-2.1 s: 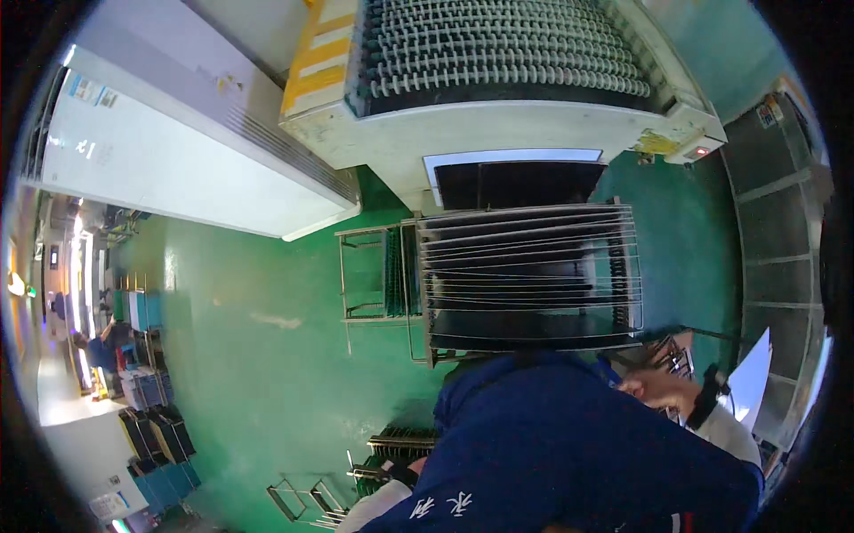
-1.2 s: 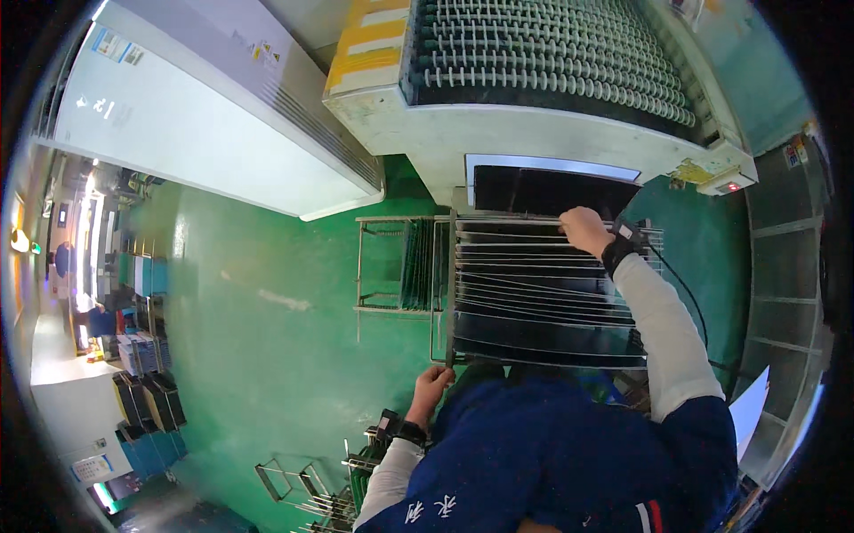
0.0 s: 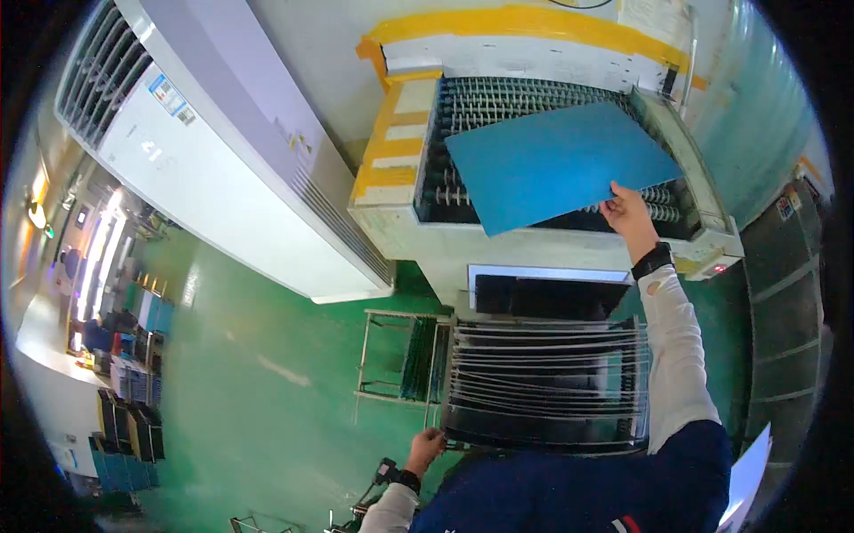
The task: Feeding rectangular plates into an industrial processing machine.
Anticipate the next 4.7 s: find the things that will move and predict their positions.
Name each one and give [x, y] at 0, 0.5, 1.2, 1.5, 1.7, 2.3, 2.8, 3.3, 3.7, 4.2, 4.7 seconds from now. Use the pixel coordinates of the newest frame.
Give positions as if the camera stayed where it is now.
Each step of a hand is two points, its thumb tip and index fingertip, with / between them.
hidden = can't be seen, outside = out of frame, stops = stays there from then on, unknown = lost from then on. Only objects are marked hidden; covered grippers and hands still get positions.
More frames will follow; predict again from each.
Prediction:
blue rectangular plate: [560, 163] [561, 113] [580, 134] stops
copper-colored rectangular plate: hidden hidden [543, 318] [535, 332] [535, 331] [545, 337] [544, 356] [663, 169] [608, 218] [587, 185] [564, 179]
left hand: [443, 432]/[444, 436] [435, 437]/[437, 438] [435, 439]/[427, 436] [434, 439]/[427, 435] [433, 435]/[424, 434] [440, 426]/[431, 427] [439, 429]/[432, 431] [441, 427]/[434, 427] [440, 426]/[433, 428] [433, 429]/[429, 431] [434, 431]/[429, 433]
right hand: [614, 182]/[614, 182] [583, 149]/[580, 154] [549, 322]/[550, 317] [544, 335]/[549, 329] [545, 329]/[547, 323] [553, 327]/[568, 332] [558, 328]/[574, 330] [717, 209]/[711, 200] [642, 230]/[640, 222] [606, 212]/[604, 209] [592, 208]/[581, 216]

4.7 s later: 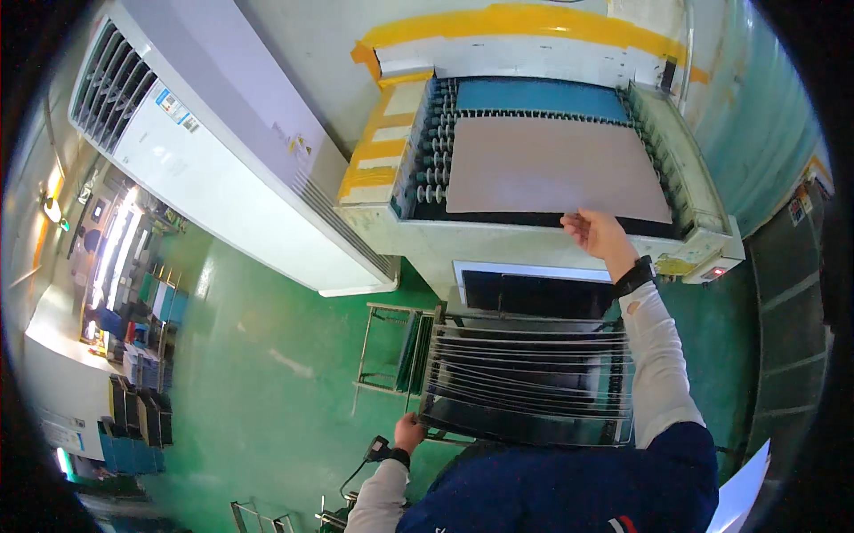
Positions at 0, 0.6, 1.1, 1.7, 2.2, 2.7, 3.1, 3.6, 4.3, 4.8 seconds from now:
copper-colored rectangular plate: hidden [498, 429] [498, 429] [487, 431] [494, 426] [505, 417] [493, 419] [539, 338] [563, 256] [552, 239]
left hand: [423, 421]/[418, 423] [422, 422]/[419, 425] [422, 424]/[420, 426] [427, 422]/[423, 422] [433, 421]/[425, 422] [434, 419]/[430, 418] [438, 417]/[434, 415] [434, 420]/[428, 417] [431, 420]/[424, 422] [420, 420]/[414, 421]
right hand: [580, 206]/[569, 213] [540, 312]/[537, 321] [509, 451]/[513, 441] [516, 461]/[514, 442] [540, 447]/[539, 443] [550, 444]/[551, 439] [542, 436]/[544, 433] [650, 374]/[646, 374] [589, 309]/[588, 293] [555, 304]/[550, 292]

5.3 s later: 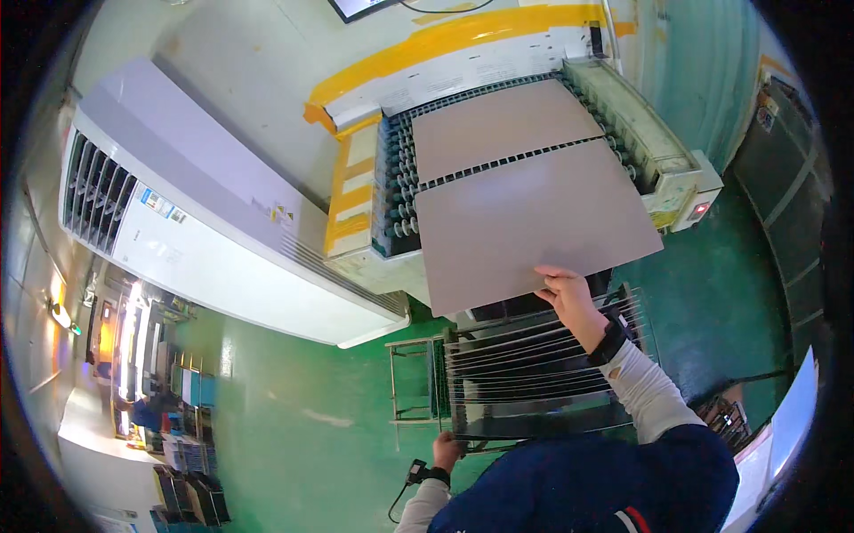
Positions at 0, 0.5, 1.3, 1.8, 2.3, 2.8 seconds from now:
copper-colored rectangular plate: [531, 220] [532, 213] [528, 203] [529, 199] [526, 197] [522, 193]
right hand: [547, 279]/[540, 271] [545, 267]/[538, 260] [540, 259]/[535, 252] [538, 252]/[531, 247] [534, 251]/[531, 245] [532, 245]/[526, 237]

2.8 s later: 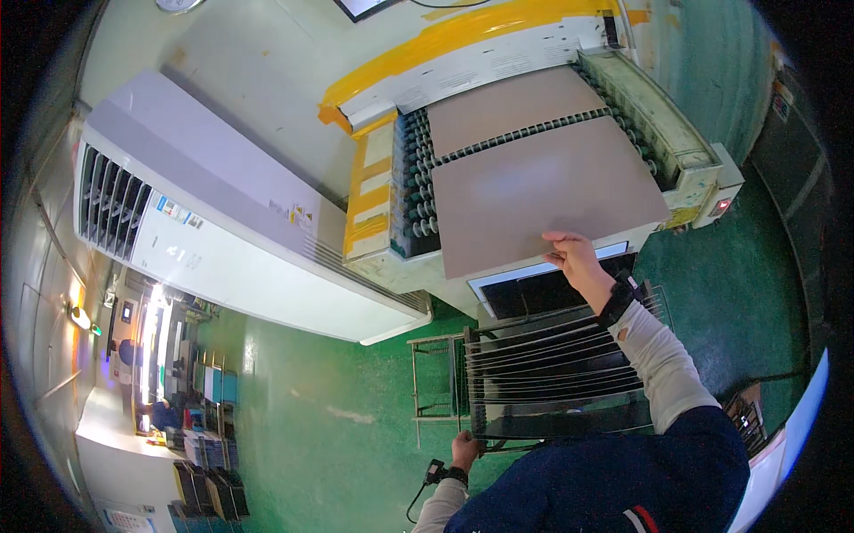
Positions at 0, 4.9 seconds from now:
copper-colored rectangular plate: [544, 191] [511, 133]
left hand: [478, 439]/[471, 442] [492, 432]/[489, 432]
right hand: [554, 243]/[549, 236] outside

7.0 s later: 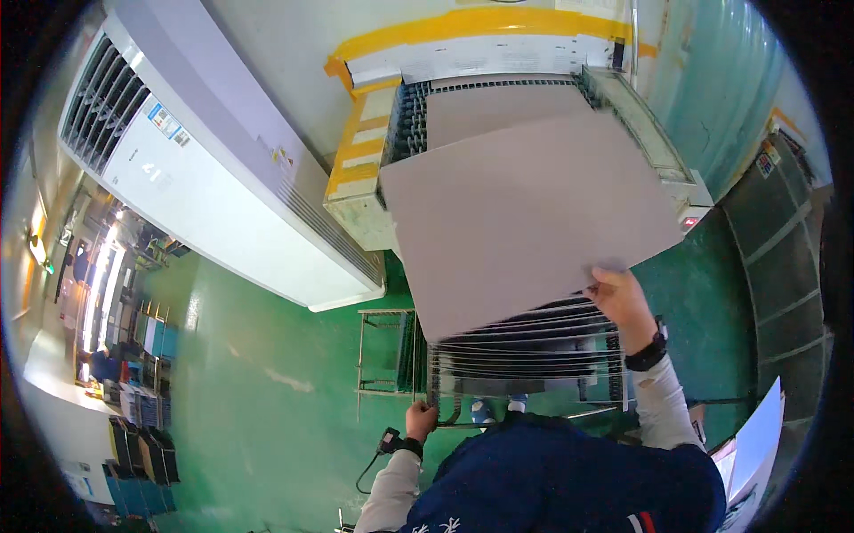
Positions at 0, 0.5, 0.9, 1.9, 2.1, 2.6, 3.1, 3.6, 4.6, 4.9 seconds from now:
copper-colored rectangular plate: [523, 220] [530, 211] [533, 206] [534, 193] [531, 190] [531, 186] [531, 180] [533, 178] [528, 167] [528, 164]
right hand: [597, 265]/[596, 258] [563, 258]/[560, 258] [565, 253]/[563, 252] [563, 237]/[561, 236] [560, 234]/[559, 234] [559, 229]/[558, 229] [558, 222]/[557, 221] [558, 217]/[556, 219] [552, 205]/[550, 210] [552, 203]/[549, 213]

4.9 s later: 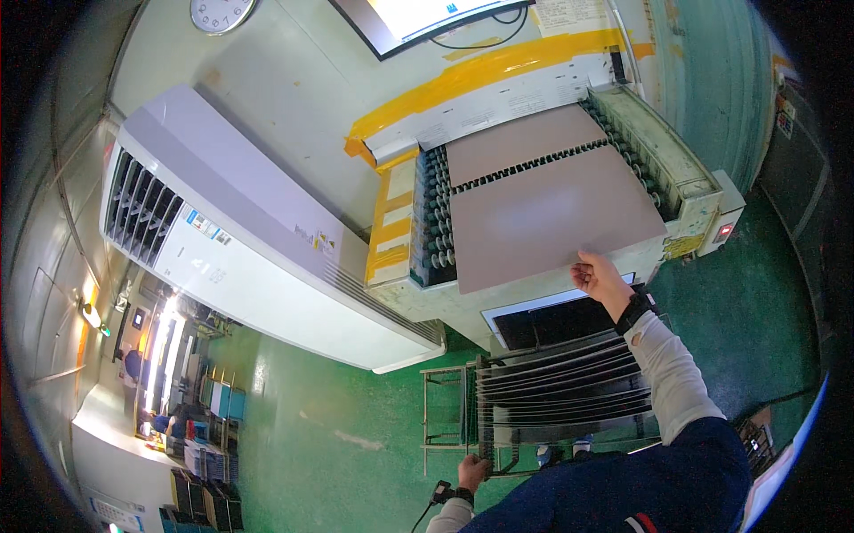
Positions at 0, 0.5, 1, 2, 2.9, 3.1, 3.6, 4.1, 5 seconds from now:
copper-colored rectangular plate: [552, 215] [549, 195] stops
left hand: [487, 461]/[480, 465] [479, 459]/[476, 465] [497, 460]/[491, 463] [489, 455]/[483, 462] [567, 457]/[564, 450] stops
right hand: [582, 250]/[581, 260] [571, 296]/[568, 306] [572, 462]/[571, 442] [597, 454]/[598, 450] [614, 453]/[611, 445] stops

